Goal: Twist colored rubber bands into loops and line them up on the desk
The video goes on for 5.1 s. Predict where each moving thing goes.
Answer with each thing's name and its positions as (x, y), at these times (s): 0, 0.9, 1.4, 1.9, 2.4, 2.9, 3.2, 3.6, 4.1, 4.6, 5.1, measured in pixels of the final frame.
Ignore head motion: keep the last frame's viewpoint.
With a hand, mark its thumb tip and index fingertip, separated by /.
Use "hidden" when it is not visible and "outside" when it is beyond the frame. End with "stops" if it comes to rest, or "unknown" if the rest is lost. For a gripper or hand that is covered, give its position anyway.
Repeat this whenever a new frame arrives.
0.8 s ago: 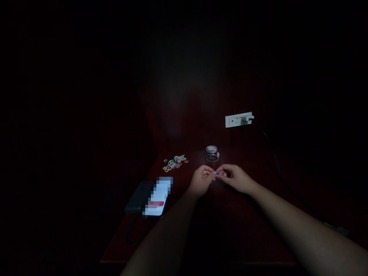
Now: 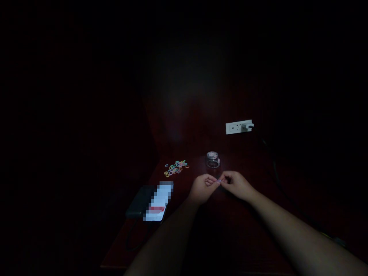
purple rubber band: (219, 182) (218, 180) (218, 179) (218, 181) (217, 180) (216, 183) (214, 186) (216, 192) (217, 194) stops
left hand: (220, 182)/(217, 182) (212, 177)/(212, 175) (218, 182)/(217, 178) (219, 183)/(218, 180) (217, 182)/(217, 181) (215, 183)/(215, 183) (214, 187)/(214, 188) (215, 193)/(214, 194) stops
right hand: (220, 182)/(220, 184) (236, 163)/(235, 164) (220, 181)/(219, 180) (219, 181)/(219, 182) (219, 181)/(219, 183) (218, 183)/(218, 186) (216, 187)/(217, 190) (217, 190)/(220, 196) (220, 196)/(217, 195) stops

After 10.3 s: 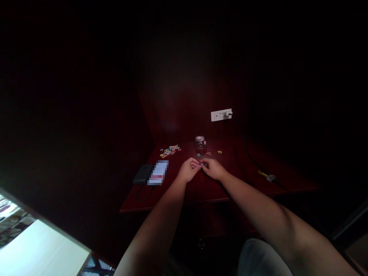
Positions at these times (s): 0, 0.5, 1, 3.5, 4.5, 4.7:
left hand: (201, 167)/(198, 164) (201, 166)/(199, 165) (200, 167)/(200, 164) (205, 162)/(205, 158) (200, 166)/(200, 164) (200, 167)/(199, 165)

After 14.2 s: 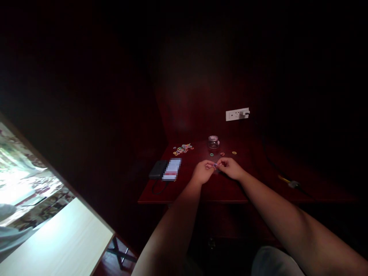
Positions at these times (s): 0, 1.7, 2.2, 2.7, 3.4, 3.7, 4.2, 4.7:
purple rubber band: (216, 165) (204, 154) stops
right hand: (215, 166)/(217, 169) (217, 158)/(217, 160) (214, 168)/(218, 169) (213, 165)/(217, 166) stops

